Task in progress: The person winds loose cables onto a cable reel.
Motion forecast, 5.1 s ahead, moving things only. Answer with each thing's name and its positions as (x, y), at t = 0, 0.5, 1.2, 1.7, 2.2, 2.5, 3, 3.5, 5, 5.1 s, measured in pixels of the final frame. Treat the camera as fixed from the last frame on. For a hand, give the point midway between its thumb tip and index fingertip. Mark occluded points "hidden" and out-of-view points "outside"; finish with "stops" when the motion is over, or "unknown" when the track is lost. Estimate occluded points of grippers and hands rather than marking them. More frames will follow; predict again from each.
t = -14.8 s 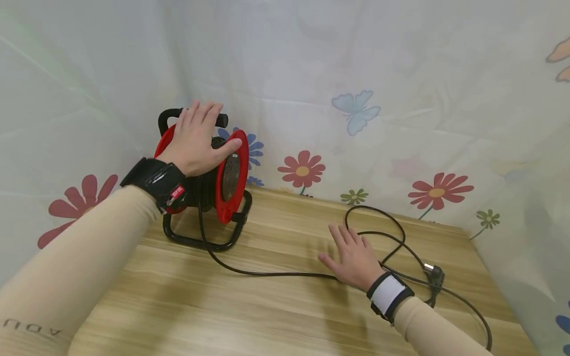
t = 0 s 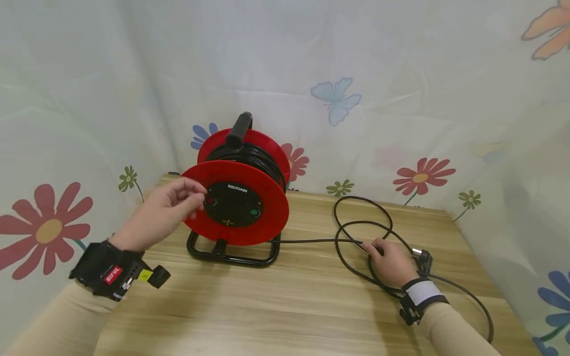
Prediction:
left hand: (213, 198) (224, 244) (230, 252) (230, 255) (233, 255) (232, 255) (229, 255) (219, 249) (198, 235) (198, 233)
right hand: (367, 247) (367, 247) (369, 250) (377, 251) (381, 253) (379, 253) (372, 255) (363, 256) (345, 255) (343, 255)

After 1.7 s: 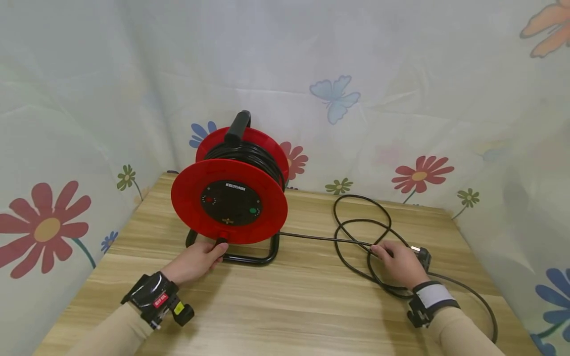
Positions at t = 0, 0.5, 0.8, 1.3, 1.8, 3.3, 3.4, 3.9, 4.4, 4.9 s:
left hand: (229, 254) (232, 254) (231, 253) (228, 253) (218, 248) (197, 234) (197, 232) (193, 222) (189, 213) (189, 210)
right hand: (376, 249) (380, 251) (378, 251) (371, 253) (362, 254) (344, 254) (342, 254) (335, 255) (328, 255) (357, 259)

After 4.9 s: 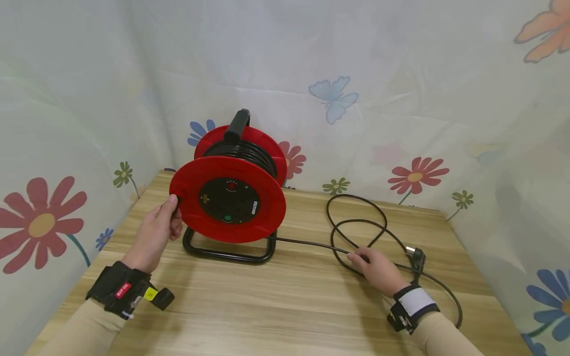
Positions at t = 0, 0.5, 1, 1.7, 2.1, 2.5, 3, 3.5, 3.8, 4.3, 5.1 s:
left hand: (186, 208) (186, 208) (186, 208) (188, 200) (192, 193) (196, 190) (202, 188) (209, 186) (214, 183) (222, 178) (230, 182)
right hand: (353, 258) (400, 264) (401, 262) (391, 262) (386, 262) (382, 262) (377, 261) (371, 260) (368, 259) (364, 259) (358, 259)

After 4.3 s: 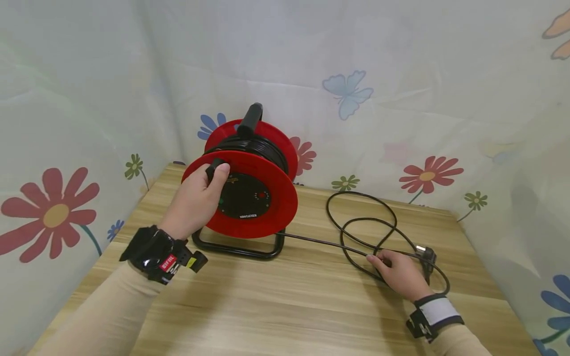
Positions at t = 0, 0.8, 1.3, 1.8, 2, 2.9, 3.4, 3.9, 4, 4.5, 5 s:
left hand: (235, 174) (243, 178) (249, 180) (257, 182) (260, 182) (268, 187) (274, 189) (278, 191) (278, 191) (284, 195) (283, 195)
right hand: (373, 259) (368, 258) (364, 258) (361, 258) (360, 257) (354, 257) (351, 257) (347, 257) (348, 257) (384, 262) (396, 261)

